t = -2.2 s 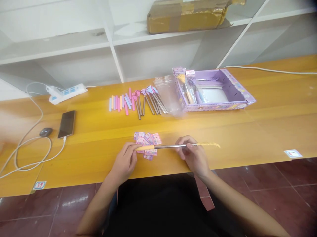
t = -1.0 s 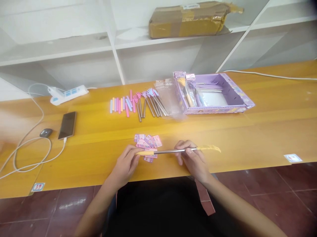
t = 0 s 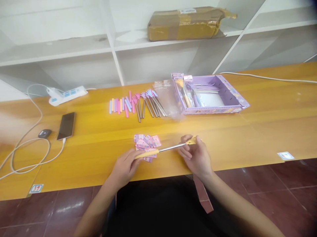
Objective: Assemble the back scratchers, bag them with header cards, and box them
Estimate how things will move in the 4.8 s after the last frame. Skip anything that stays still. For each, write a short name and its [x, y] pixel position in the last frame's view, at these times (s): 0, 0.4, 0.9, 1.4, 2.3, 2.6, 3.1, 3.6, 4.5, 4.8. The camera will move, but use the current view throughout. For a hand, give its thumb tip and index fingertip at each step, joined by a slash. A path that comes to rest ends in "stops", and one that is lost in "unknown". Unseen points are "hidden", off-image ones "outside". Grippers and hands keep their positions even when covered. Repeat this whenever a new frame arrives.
yellow telescopic back scratcher: [167, 148] [169, 151] [163, 158] [159, 154] [152, 155] [161, 144] [163, 144] [165, 140] [145, 152] [146, 153]
left hand: [140, 158]/[144, 153] [139, 159]/[143, 154] [142, 161]/[147, 159] [143, 162]/[141, 163] [124, 152]/[127, 155] [98, 144]/[98, 152] [79, 151]/[84, 155] [86, 152]/[88, 158] [131, 153]/[133, 155] [130, 153]/[133, 156]
right hand: [195, 135]/[185, 141] [194, 139]/[181, 148] [178, 150]/[163, 158] [174, 152]/[175, 131] [180, 154]/[171, 151] [223, 136]/[215, 136] [240, 132]/[232, 131] [237, 130]/[231, 127] [164, 152]/[153, 150] [158, 154]/[153, 153]

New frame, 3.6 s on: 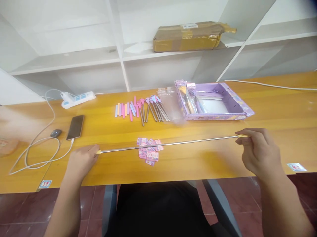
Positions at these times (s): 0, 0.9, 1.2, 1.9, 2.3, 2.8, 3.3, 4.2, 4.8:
yellow telescopic back scratcher: [167, 144] [147, 155] [148, 156] [150, 153] [154, 151] [167, 146] [170, 146] [155, 147] [149, 158]
left hand: [92, 152]/[93, 157] [134, 155]/[135, 157] [133, 155]/[136, 159] [128, 153]/[130, 157] [111, 149]/[113, 155] [94, 143]/[92, 152] [93, 142]/[92, 153] [124, 147]/[124, 156] [135, 156]/[138, 160]
right hand: [241, 137]/[235, 134] [166, 155]/[155, 153] [160, 157]/[155, 156] [172, 151]/[163, 151] [198, 147]/[189, 147] [246, 141]/[237, 141] [251, 142]/[243, 140] [185, 141]/[180, 141] [160, 159]/[154, 157]

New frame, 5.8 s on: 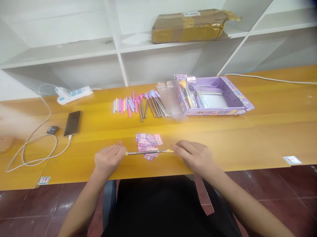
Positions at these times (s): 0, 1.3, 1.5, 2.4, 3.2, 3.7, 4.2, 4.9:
yellow telescopic back scratcher: [148, 152] [162, 148] [168, 145] [148, 152] [144, 150] [136, 134] [134, 116] [137, 115]
left hand: [117, 145]/[118, 155] [86, 147]/[82, 158] [91, 147]/[89, 157] [135, 154]/[138, 157] [132, 153]/[136, 156] [133, 136]/[129, 141] [130, 121]/[131, 125] [135, 125]/[139, 128]
right hand: [183, 147]/[171, 147] [246, 142]/[236, 138] [252, 137]/[243, 133] [168, 150]/[158, 149] [180, 148]/[162, 144] [195, 102]/[175, 117] [167, 113]/[164, 109] [170, 109]/[167, 109]

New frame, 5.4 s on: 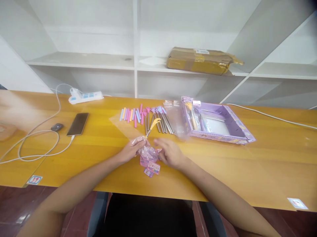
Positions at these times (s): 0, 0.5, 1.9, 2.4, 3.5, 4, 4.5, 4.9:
yellow telescopic back scratcher: [148, 133] [166, 135] [154, 150] [152, 148] [146, 142] [137, 135] [135, 137] [136, 133]
clear plastic bag: [135, 136] [142, 145] [135, 141] [135, 141] [135, 139] [123, 126] [130, 131] [135, 130]
left hand: [147, 141]/[148, 147] [152, 152]/[152, 155] [141, 137]/[140, 138] [145, 141]/[143, 140] [143, 140]/[143, 140] [135, 130]/[136, 132] [148, 147]/[149, 147] [152, 155]/[153, 153]
right hand: [159, 149]/[153, 141] [160, 138]/[156, 139] [155, 150]/[149, 139] [153, 151]/[149, 143] [152, 148]/[157, 157] [157, 147]/[153, 146] [152, 154]/[152, 145] [150, 158]/[149, 146]

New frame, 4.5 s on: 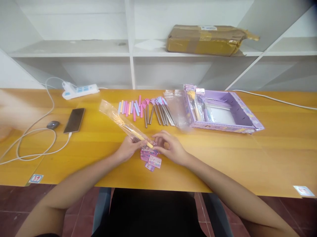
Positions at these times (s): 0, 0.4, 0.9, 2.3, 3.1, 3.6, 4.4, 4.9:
yellow telescopic back scratcher: [133, 132] [134, 128] [132, 125] [138, 129] [139, 133] [140, 134] [160, 175] [164, 180]
clear plastic bag: [127, 126] [132, 125] [132, 125] [137, 126] [137, 130] [138, 130] [161, 171] [165, 179]
left hand: [148, 141]/[149, 142] [152, 150]/[154, 147] [148, 143]/[146, 142] [153, 154]/[152, 145] [153, 154]/[153, 151] [154, 154]/[154, 153] [154, 202]/[158, 205] [153, 202]/[150, 205]
right hand: [152, 148]/[151, 139] [150, 153]/[148, 141] [152, 154]/[150, 149] [153, 149]/[150, 144] [153, 148]/[157, 149] [153, 149]/[161, 153] [151, 197]/[155, 196] [163, 172]/[160, 179]

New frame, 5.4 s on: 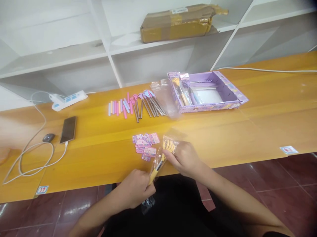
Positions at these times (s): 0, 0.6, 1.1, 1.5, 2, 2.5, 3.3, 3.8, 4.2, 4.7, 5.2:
yellow telescopic back scratcher: [158, 167] [159, 168] [157, 164] [152, 171] [136, 177] stops
clear plastic bag: [158, 169] [160, 168] [157, 165] [152, 168] [136, 174] stops
pink and purple header card: hidden hidden hidden hidden [154, 139] [159, 142] [150, 149] [152, 139] [150, 141] stops
left hand: [150, 183]/[149, 188] [150, 181]/[152, 183] [148, 180]/[148, 185] [156, 178]/[150, 169] [139, 147]/[137, 143] [141, 152]/[142, 145] [141, 149]/[136, 143] [142, 153]/[145, 142] [143, 153]/[144, 139] stops
right hand: [161, 151]/[168, 158] [157, 161]/[160, 158] [175, 145]/[172, 148] [155, 156]/[153, 154] [153, 146]/[150, 142] [159, 145]/[156, 137] [155, 155]/[146, 151] [154, 140]/[154, 133] [153, 140]/[150, 136] [152, 142]/[147, 134] [152, 142]/[147, 139]

